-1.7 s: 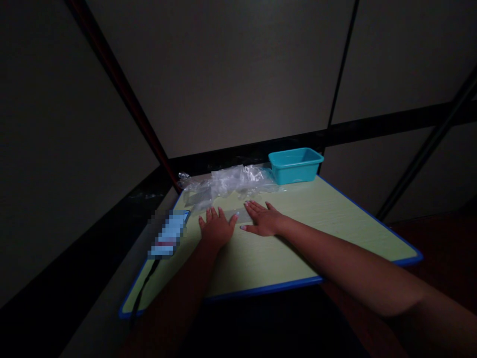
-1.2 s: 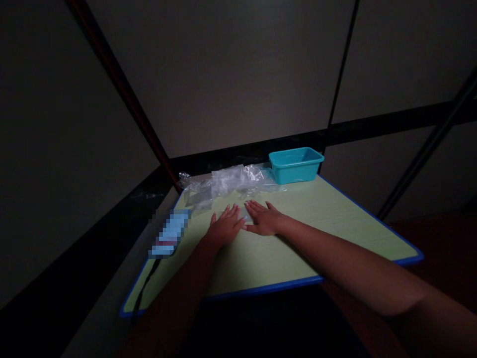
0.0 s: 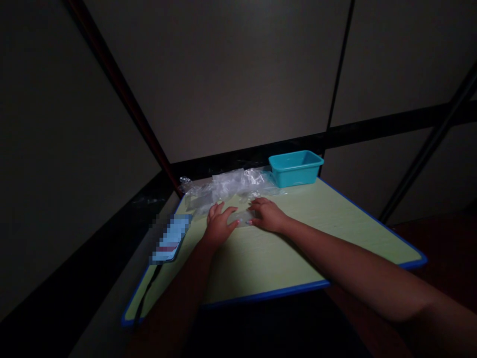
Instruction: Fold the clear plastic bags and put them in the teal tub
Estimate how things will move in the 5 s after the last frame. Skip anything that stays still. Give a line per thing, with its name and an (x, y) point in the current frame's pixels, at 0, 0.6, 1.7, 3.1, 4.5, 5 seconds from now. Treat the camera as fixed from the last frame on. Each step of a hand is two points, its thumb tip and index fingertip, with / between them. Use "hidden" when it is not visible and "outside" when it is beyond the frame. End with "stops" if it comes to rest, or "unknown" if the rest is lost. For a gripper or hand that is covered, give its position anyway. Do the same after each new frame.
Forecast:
left hand: (237, 220)/(236, 210) (210, 197)/(215, 197) (185, 200)/(199, 213) (232, 222)/(230, 212) (236, 220)/(234, 209) (264, 226)/(254, 208)
right hand: (250, 222)/(248, 210) (252, 221)/(246, 218) (254, 222)/(247, 221) (252, 221)/(245, 209) (253, 222)/(247, 204) (252, 224)/(245, 200)

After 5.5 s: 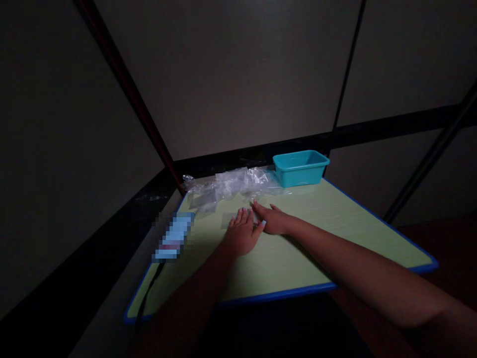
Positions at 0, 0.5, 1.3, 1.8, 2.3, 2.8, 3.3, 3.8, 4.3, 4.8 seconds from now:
left hand: (262, 223)/(251, 211) (243, 217)/(224, 210) (239, 217)/(221, 212) (254, 222)/(249, 208) (257, 227)/(255, 213) (254, 227)/(250, 214) (242, 219)/(224, 212) (252, 225)/(246, 214) (253, 225)/(253, 212) (244, 219)/(235, 208)
right hand: (257, 224)/(251, 200) (255, 222)/(250, 203) (256, 223)/(250, 203) (256, 223)/(250, 204) (255, 221)/(249, 207) stops

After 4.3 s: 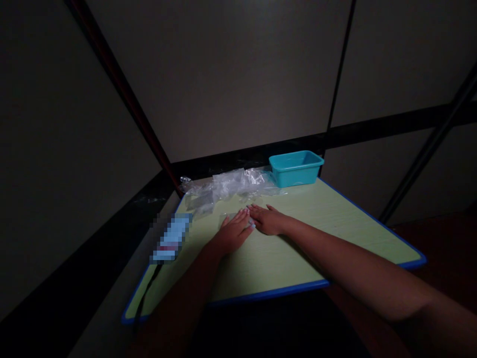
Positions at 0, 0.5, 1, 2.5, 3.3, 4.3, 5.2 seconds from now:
left hand: (250, 225)/(249, 213) (240, 220)/(232, 209) (236, 221)/(226, 213) (233, 219)/(223, 211) (245, 219)/(244, 211) (230, 220)/(222, 211) (252, 225)/(249, 215)

